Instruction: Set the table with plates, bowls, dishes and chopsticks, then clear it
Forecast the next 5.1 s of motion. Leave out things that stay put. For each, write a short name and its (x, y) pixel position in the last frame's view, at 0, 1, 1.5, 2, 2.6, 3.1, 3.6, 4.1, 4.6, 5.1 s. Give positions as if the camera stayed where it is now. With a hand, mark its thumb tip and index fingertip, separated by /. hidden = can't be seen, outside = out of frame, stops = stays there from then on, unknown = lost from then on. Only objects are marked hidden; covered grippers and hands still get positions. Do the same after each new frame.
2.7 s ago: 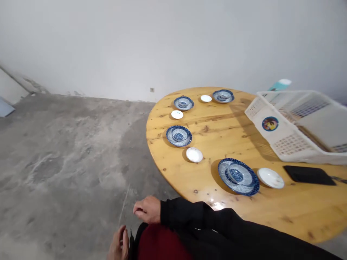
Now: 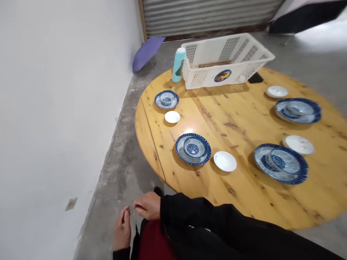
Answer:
blue and white patterned bowl: (166, 98) (166, 98) (176, 109) (187, 123) (197, 148) (195, 146) (192, 148) (167, 164) (181, 199) outside
left hand: (128, 213)/(130, 209) (157, 96)/(157, 100) unknown
right hand: (137, 211)/(135, 211) (157, 147)/(156, 150) (163, 145)/(161, 147) (198, 138)/(195, 140) (207, 150)/(210, 151) (205, 149)/(210, 150) (198, 150)/(195, 150) (172, 167)/(172, 165) (192, 216)/(187, 209) outside

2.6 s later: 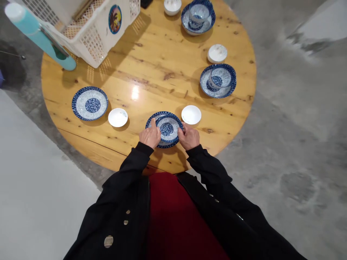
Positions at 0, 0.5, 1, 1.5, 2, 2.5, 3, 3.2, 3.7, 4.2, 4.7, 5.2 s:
blue and white patterned bowl: (168, 129) (164, 128) (165, 134) (163, 169) (198, 182) (252, 191) (276, 148) (277, 127) (248, 77) (218, 76) (215, 78) (212, 80)
left hand: (158, 129)/(153, 119) (156, 126)/(152, 123) (156, 133)/(155, 128) (154, 168)/(157, 169) (197, 187)/(196, 182) (260, 198)/(251, 189) (286, 143)/(272, 144) (284, 122)/(272, 125) (253, 76)/(240, 81) (225, 72)/(210, 73) (221, 75)/(207, 76) (216, 75)/(208, 76)
right hand: (179, 128)/(179, 124) (176, 127)/(178, 123) (174, 137)/(172, 139) (172, 173)/(169, 170) (218, 191)/(208, 185) (277, 202)/(260, 195) (300, 149)/(283, 150) (302, 125)/(286, 130) (275, 67)/(268, 73) (237, 61)/(230, 61) (233, 64)/(224, 56) (229, 67)/(221, 70)

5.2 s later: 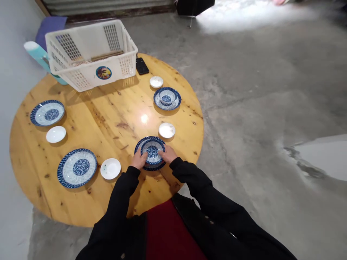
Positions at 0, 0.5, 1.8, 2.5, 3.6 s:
blue and white patterned bowl: (152, 152) (156, 184) (259, 198) (227, 122) (170, 93)
left hand: (146, 151)/(146, 148) (145, 181)/(148, 171) (248, 192)/(248, 184) (217, 122)/(215, 117) (166, 96)/(164, 99)
right hand: (160, 152)/(157, 149) (163, 186)/(159, 179) (267, 201)/(256, 195) (233, 121)/(227, 124) (174, 89)/(171, 89)

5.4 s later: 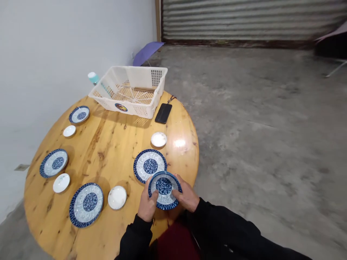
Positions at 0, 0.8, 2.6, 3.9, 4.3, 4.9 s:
blue and white patterned bowl: (165, 190) (198, 202) (139, 74) (113, 107) (112, 101) (118, 102)
left hand: (157, 189)/(155, 177) (197, 204)/(193, 188) (138, 69)/(139, 71) (112, 101)/(111, 105) (113, 90)/(115, 95) (142, 90)/(141, 92)
right hand: (174, 191)/(167, 177) (218, 213)/(208, 191) (146, 71)/(143, 70) (117, 103)/(115, 103) (113, 96)/(117, 98) unknown

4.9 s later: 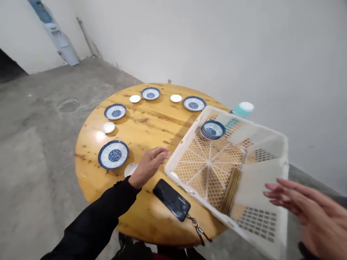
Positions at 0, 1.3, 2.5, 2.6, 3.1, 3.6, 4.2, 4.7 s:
left hand: (168, 154)/(172, 154) (20, 202)/(34, 202) (41, 115)/(51, 120) (51, 109)/(60, 114) (69, 87)/(73, 92) (103, 76)/(106, 83) (137, 63)/(139, 68) (157, 59)/(158, 65)

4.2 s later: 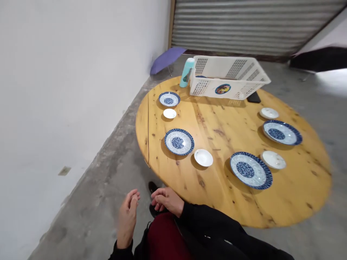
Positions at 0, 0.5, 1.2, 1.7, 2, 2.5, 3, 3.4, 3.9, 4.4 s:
blue and white patterned plate: (169, 100) (169, 100) (169, 100) (169, 100) (172, 95) (182, 118) (179, 143) (182, 143) stops
left hand: (137, 195)/(138, 192) (114, 151)/(115, 156) (153, 101)/(151, 105) (163, 96)/(163, 97) (163, 94)/(164, 94) (169, 106)/(167, 108) (171, 128)/(167, 129) (173, 128)/(168, 128) (175, 126)/(169, 126) (180, 124)/(178, 125)
right hand: (155, 199)/(152, 198) (124, 152)/(122, 151) (158, 142)/(158, 147) (155, 134)/(155, 141) (157, 134)/(156, 140) (174, 127)/(172, 133) (176, 146)/(174, 149) (179, 147)/(179, 150) (180, 147)/(183, 151) (185, 145)/(183, 148)

